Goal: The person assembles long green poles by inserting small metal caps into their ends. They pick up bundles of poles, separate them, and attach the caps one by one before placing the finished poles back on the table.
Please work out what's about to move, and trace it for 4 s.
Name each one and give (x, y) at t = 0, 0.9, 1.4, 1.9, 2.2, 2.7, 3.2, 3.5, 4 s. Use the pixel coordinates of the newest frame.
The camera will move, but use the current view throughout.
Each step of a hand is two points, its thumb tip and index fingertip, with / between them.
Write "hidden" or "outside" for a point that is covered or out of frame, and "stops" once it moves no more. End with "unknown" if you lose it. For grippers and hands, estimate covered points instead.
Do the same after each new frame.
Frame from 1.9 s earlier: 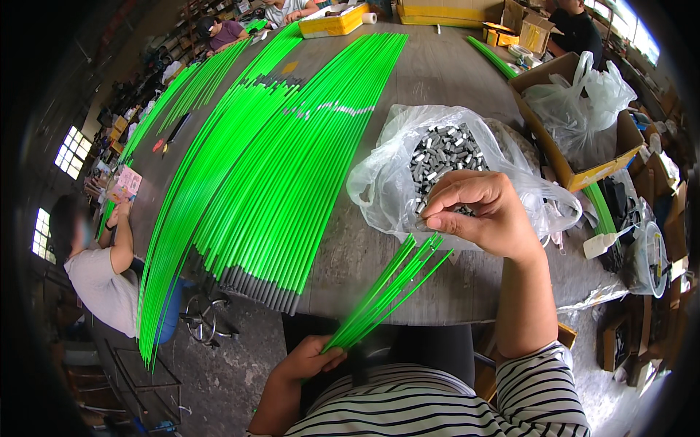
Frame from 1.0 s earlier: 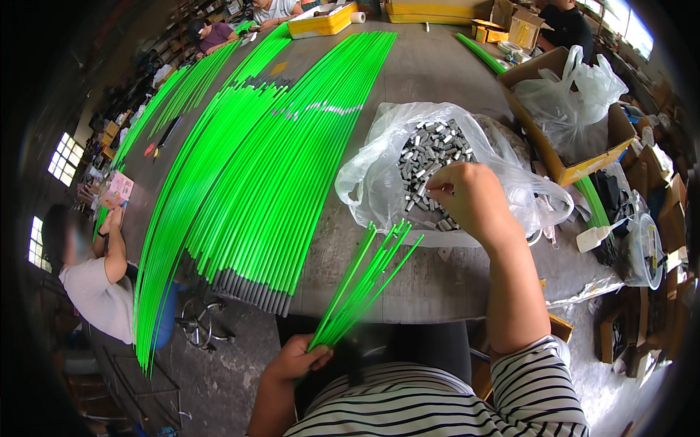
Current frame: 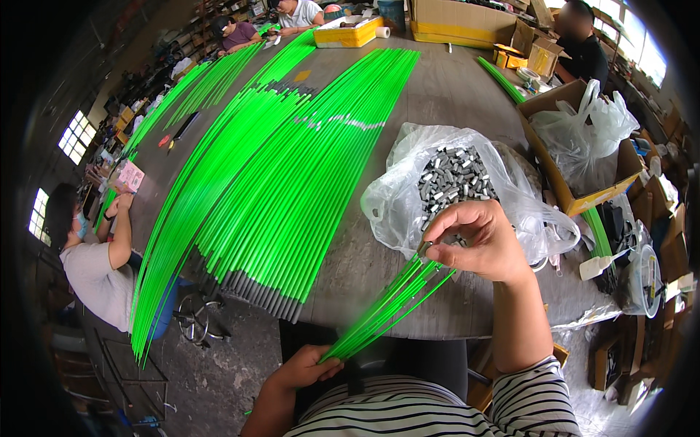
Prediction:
bundle of green poles: (385, 309) (368, 299) (376, 307) stops
small metal cap: hidden hidden (426, 240) (420, 256) stops
right hand: (434, 252)/(431, 241) (440, 230)/(446, 224) (436, 239)/(433, 231) (435, 254)/(431, 248) stops

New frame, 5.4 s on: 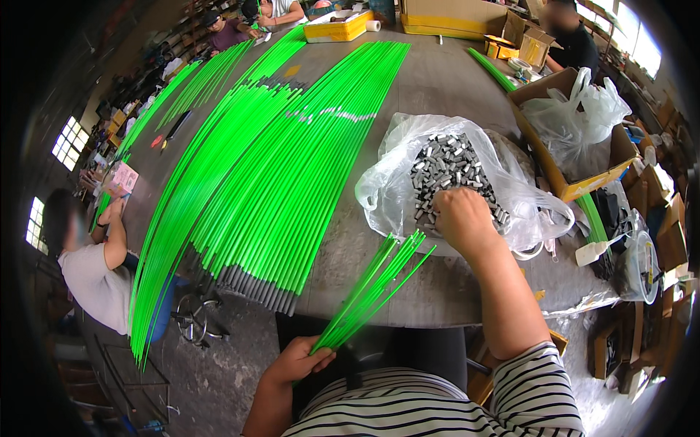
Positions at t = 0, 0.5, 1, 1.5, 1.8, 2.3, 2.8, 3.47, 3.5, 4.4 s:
bundle of green poles: (365, 295) (367, 296) (368, 297) (364, 300) (362, 303) (360, 304) (340, 291) (245, 341) (249, 341) (208, 365)
small metal cap: hidden (411, 229) (409, 233) (398, 238) (390, 252) hidden hidden hidden hidden hidden
left hand: (331, 350)/(335, 354) (332, 351)/(336, 353) (333, 351)/(337, 353) (333, 351)/(335, 353) (332, 351)/(336, 353) (331, 350)/(334, 353) (316, 347)/(319, 352) (263, 350)/(271, 352) (264, 350)/(273, 351) (219, 367)/(212, 343)
right hand: (445, 211)/(445, 207) (422, 232)/(416, 219) (422, 234)/(414, 224) (406, 238)/(402, 219) (396, 244)/(393, 236) (389, 267)/(392, 250) (418, 209)/(409, 186) (278, 341)/(263, 322) (266, 347)/(250, 324) (192, 367)/(190, 363)

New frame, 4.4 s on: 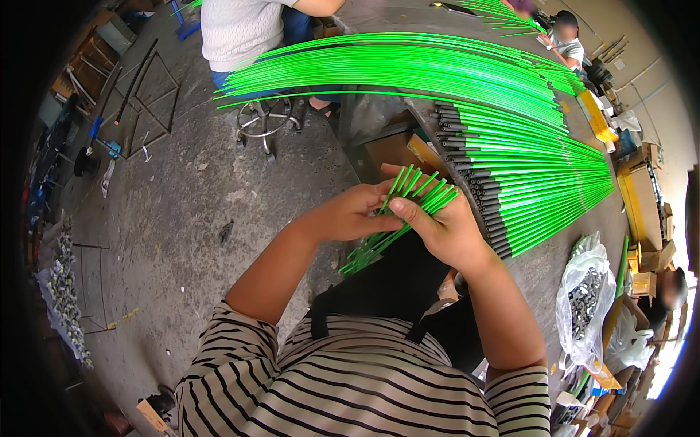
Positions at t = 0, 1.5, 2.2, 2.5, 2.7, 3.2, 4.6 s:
bundle of green poles: (399, 216) (391, 224) (476, 242) (493, 264) (508, 284) (537, 301) (528, 259)
left hand: (399, 228)/(419, 202) (401, 243)/(419, 218) (372, 283)/(379, 281) (349, 297)/(361, 293) (344, 316)/(362, 310) (371, 346)/(388, 332) (417, 336)/(419, 327)
right hand: (395, 204)/(387, 193) (395, 208)/(382, 211) (668, 161)/(654, 149) (686, 192)/(680, 181) (689, 205)/(683, 196) (671, 220)/(663, 210) (617, 173)/(608, 172)

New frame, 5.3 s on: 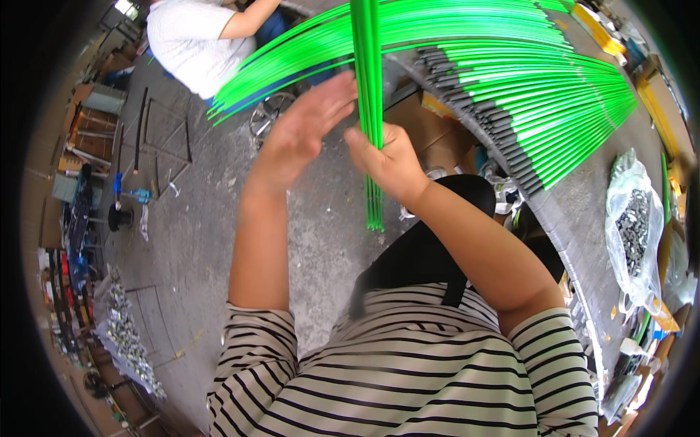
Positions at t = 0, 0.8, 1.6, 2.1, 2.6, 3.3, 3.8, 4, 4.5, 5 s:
bundle of green poles: (371, 115) (376, 154) (387, 151) (368, 104) (350, 69) (356, 73) (373, 117) (371, 127) (349, 130) (420, 143)
single green pole: hidden hidden hidden hidden (399, 79) (384, 104) (382, 148) (394, 143) (420, 144) (473, 112)
left hand: (337, 133)/(355, 88) (379, 139)/(397, 133) (404, 136)/(420, 144) outside unknown
right hand: (344, 139)/(349, 153) (370, 173)/(367, 155) (381, 175)/(379, 166) (394, 140)/(390, 131) (396, 116)/(400, 110) (386, 145)/(389, 132) (383, 155)/(390, 151) (391, 167)/(397, 163) (418, 171)/(417, 169) (401, 118)/(407, 126)

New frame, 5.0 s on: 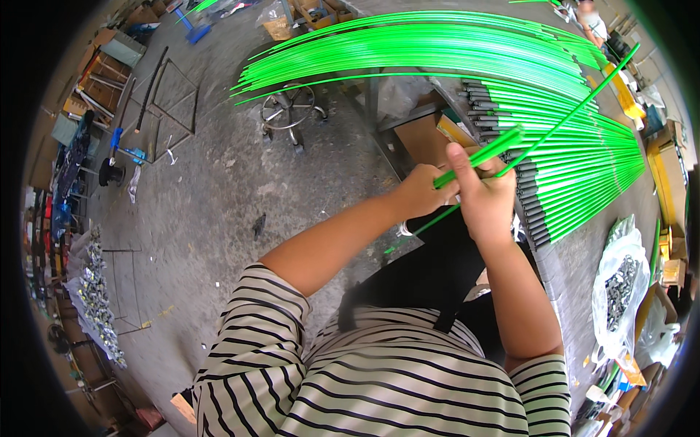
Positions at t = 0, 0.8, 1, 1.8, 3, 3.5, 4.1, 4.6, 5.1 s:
bundle of green poles: (451, 177) (492, 257) (513, 140) (583, 151) hidden hidden hidden hidden hidden
single green pole: (514, 164) (531, 268) (551, 269) (600, 281) (615, 252) (617, 253) (471, 145) (558, 59) (558, 59)
small metal cap: hidden hidden hidden hidden hidden hidden hidden (558, 315) (558, 300)
left hand: (460, 186)/(450, 196) (287, 251)/(285, 243) (288, 226)/(283, 221) (577, 151)/(565, 122) (531, 287)/(516, 304) (526, 293)/(512, 308) (347, 281)/(349, 282) (555, 319)/(553, 313) (557, 298)/(556, 301)
right hand: (447, 152)/(447, 159) (683, 235)/(676, 229) (679, 255)/(664, 227) (621, 264)/(610, 265) (626, 274)/(605, 260) (604, 279)/(592, 269) unknown

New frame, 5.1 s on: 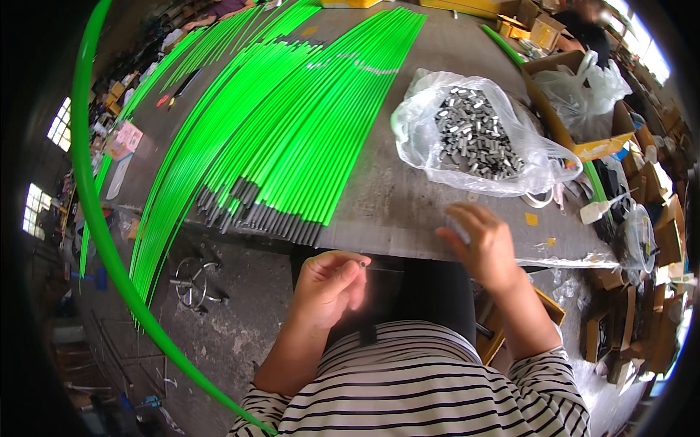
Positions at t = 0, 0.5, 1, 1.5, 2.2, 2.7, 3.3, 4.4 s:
small metal cap: (362, 263) (358, 252) (354, 251) (352, 250) (352, 248) (358, 244) (373, 228) (380, 223)
utility knife blade: hidden hidden hidden hidden hidden (456, 204) (397, 195) (400, 209)
left hand: (354, 267)/(367, 264) (345, 256)/(358, 249) (336, 250)/(357, 257) (332, 248)/(354, 255) (338, 252)/(351, 247) (352, 252)/(353, 240) (372, 234)/(367, 224) (377, 232)/(371, 223)
right hand: (442, 237)/(451, 214) (480, 219)/(476, 200) (488, 202)/(476, 187) (479, 193)/(469, 180) (470, 200)/(476, 194) (449, 219)/(451, 211) (397, 199)/(393, 198) (393, 215)/(395, 228)

